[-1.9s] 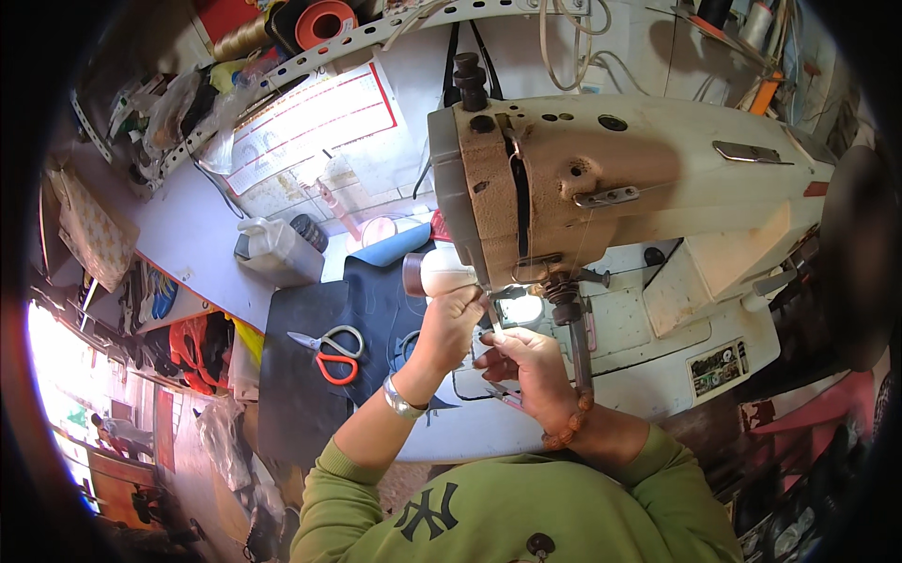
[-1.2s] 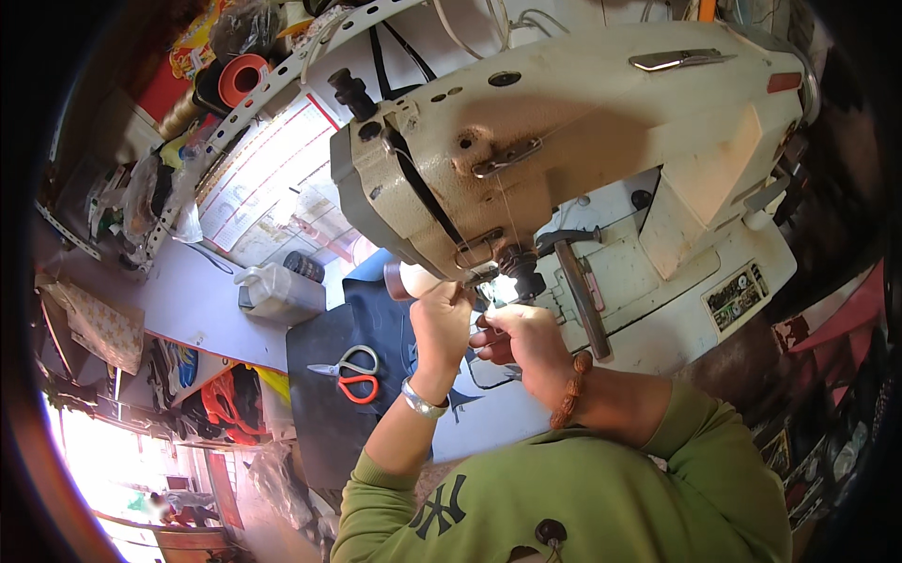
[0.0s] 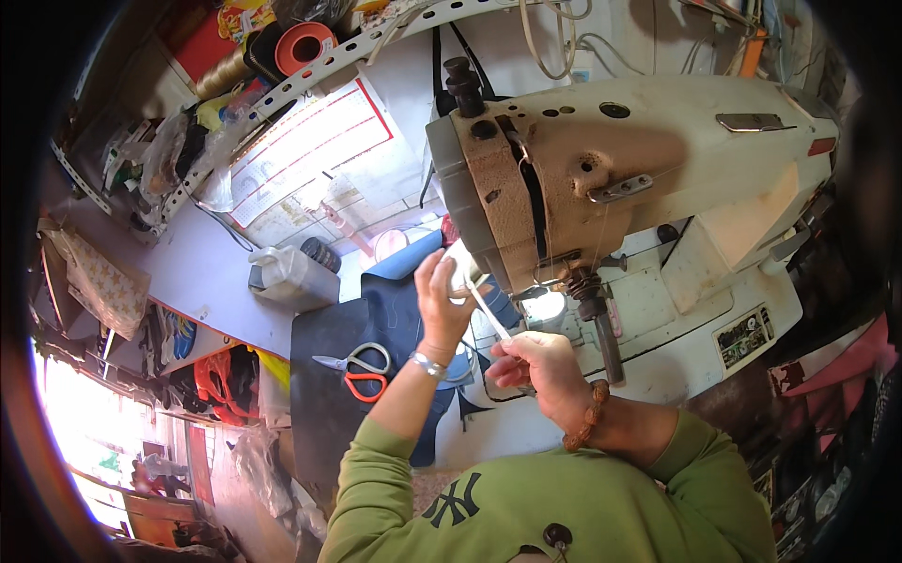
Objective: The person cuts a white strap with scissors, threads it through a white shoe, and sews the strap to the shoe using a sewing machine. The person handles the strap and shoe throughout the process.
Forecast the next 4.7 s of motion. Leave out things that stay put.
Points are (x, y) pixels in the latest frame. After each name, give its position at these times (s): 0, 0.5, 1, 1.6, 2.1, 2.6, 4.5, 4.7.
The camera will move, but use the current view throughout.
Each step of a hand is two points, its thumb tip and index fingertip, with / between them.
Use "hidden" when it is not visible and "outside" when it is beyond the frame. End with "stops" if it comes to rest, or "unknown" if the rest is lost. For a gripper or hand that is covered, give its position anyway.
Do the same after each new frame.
white shoe: (461, 270) (499, 300) (505, 284) stops
white strap: (488, 310) (512, 314) (517, 317) (521, 320) (524, 326) stops
left hand: (483, 286)/(448, 260) (501, 324)/(521, 329) (510, 296)/(515, 288) (512, 303)/(515, 299) (513, 302)/(513, 295) (516, 300)/(523, 284) (532, 326)/(527, 303) (534, 323)/(524, 302)
right hand: (508, 340)/(494, 354) (522, 334)/(504, 342) (528, 328)/(514, 333) (536, 330)/(521, 341) (530, 333)/(517, 348) (537, 346)/(536, 344) unknown

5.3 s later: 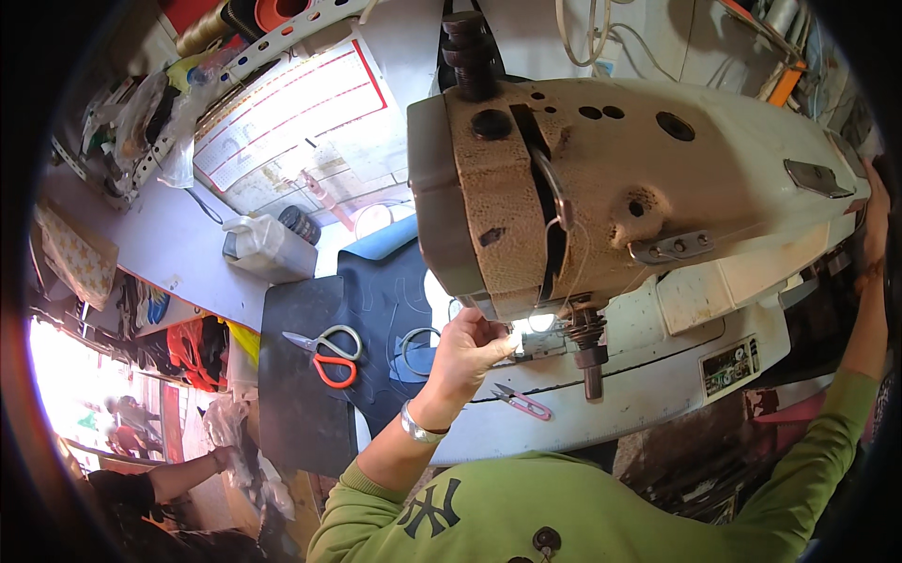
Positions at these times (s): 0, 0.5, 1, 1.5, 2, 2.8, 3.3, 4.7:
white strap: (514, 339) (514, 339) (513, 338) (498, 330) (519, 337) stops
sewing machine handwheel: (861, 183) (860, 183) (861, 182) (865, 212) stops
left hand: (516, 340)/(512, 315) (516, 342)/(508, 314) (516, 342)/(506, 317) (490, 340)/(480, 291) (515, 336)/(490, 299) (441, 334)/(443, 345) (471, 321)/(464, 312) (520, 346)/(517, 356)
right hand: (871, 167)/(866, 150) (868, 167)/(862, 150) (869, 172)/(863, 161) (827, 320)/(837, 320) (761, 356)/(751, 347) (766, 359)/(767, 362) (537, 372)/(535, 360) (509, 303)/(505, 296)

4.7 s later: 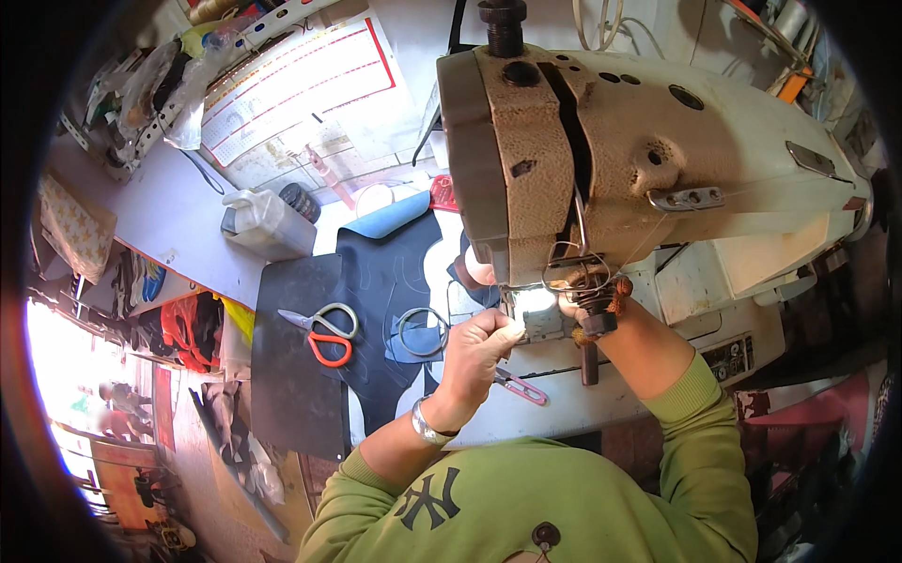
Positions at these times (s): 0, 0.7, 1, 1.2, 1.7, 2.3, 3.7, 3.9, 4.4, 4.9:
right hand: (510, 283)/(506, 276) (523, 296)/(519, 284) (528, 309)/(525, 290) (526, 305)/(523, 293) (520, 301)/(516, 289) (530, 306)/(524, 292) (526, 299)/(520, 283) (521, 301)/(516, 285) (531, 285)/(529, 273) (526, 287)/(537, 262)

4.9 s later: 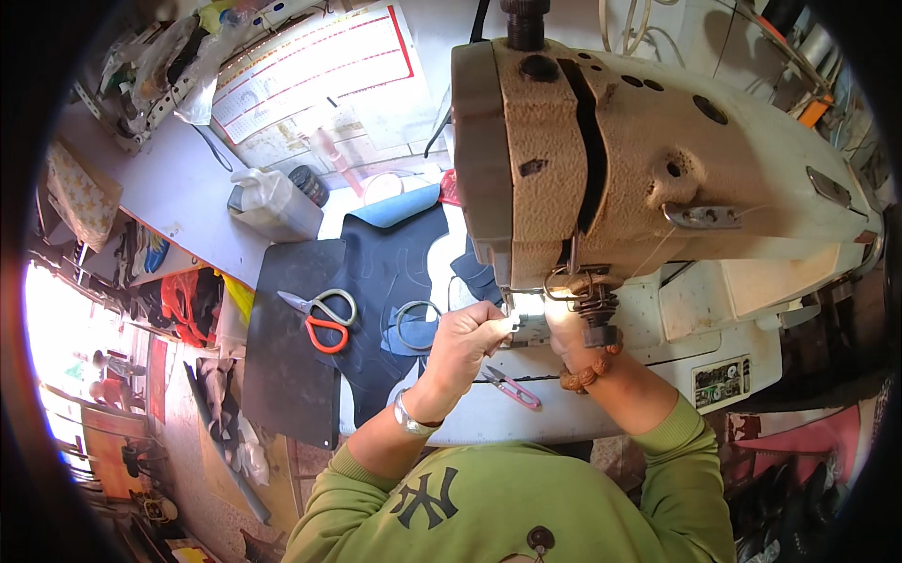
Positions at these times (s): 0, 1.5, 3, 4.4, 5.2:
white shoe: (479, 262) (479, 262) (479, 262) (479, 287) (492, 308)
left hand: (509, 319)/(508, 331) (515, 316)/(510, 322) (512, 315)/(504, 325) (497, 278)/(520, 270) (492, 304)/(504, 298)
right hand: (529, 290)/(541, 266) (539, 284)/(535, 277) (558, 260)/(530, 268) unknown

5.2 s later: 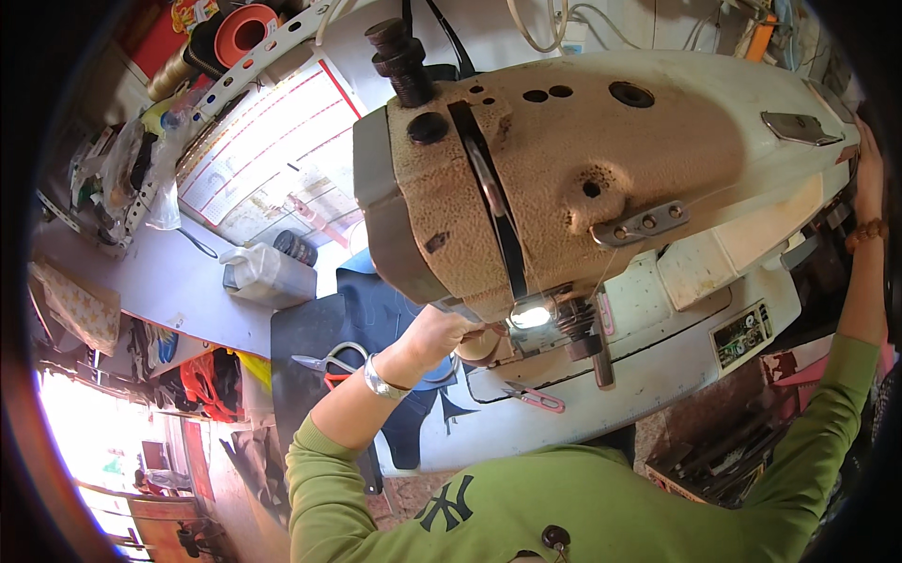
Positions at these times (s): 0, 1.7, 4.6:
white shoe: (476, 342) (480, 344) (506, 378)
left hand: (490, 326)/(500, 316) (489, 316)/(503, 307) (509, 335)/(508, 343)
right hand: (862, 127)/(857, 112) (858, 130)/(859, 115) (860, 140)/(863, 130)

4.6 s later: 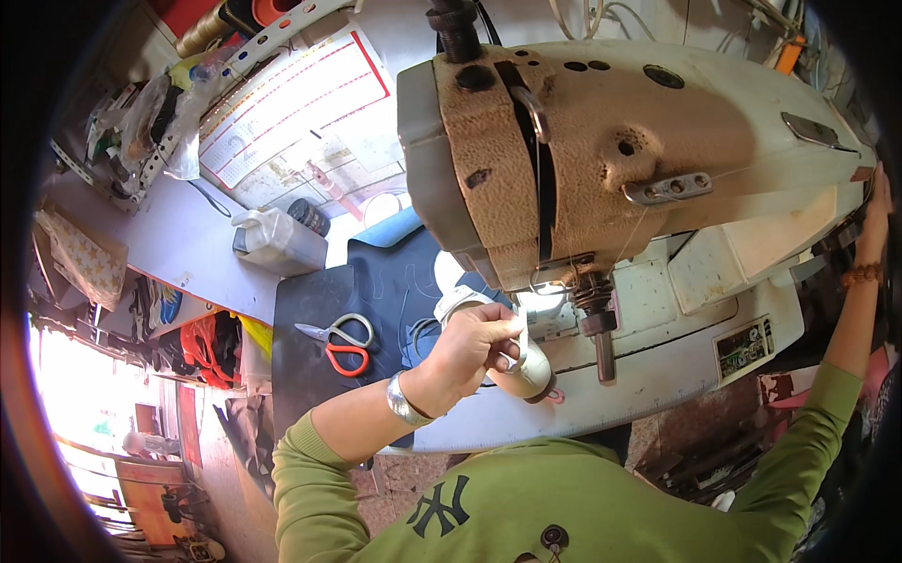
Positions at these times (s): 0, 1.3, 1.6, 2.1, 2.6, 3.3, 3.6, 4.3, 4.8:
white shoe: (510, 360) (497, 384) (498, 385) (499, 383) (495, 383) (510, 388) (512, 384) (516, 378) (516, 375)
white strap: (523, 335) (527, 330) (531, 332) (531, 332) (530, 328) (526, 327) (524, 323) (523, 318) (522, 315)
left hand: (518, 317)/(516, 325) (501, 291)/(506, 291) (508, 281)/(514, 281) (502, 269)/(513, 275) (513, 271)/(516, 278) (521, 318)/(521, 332) (516, 317)/(518, 327) (514, 312)/(514, 324) (514, 310)/(515, 317)

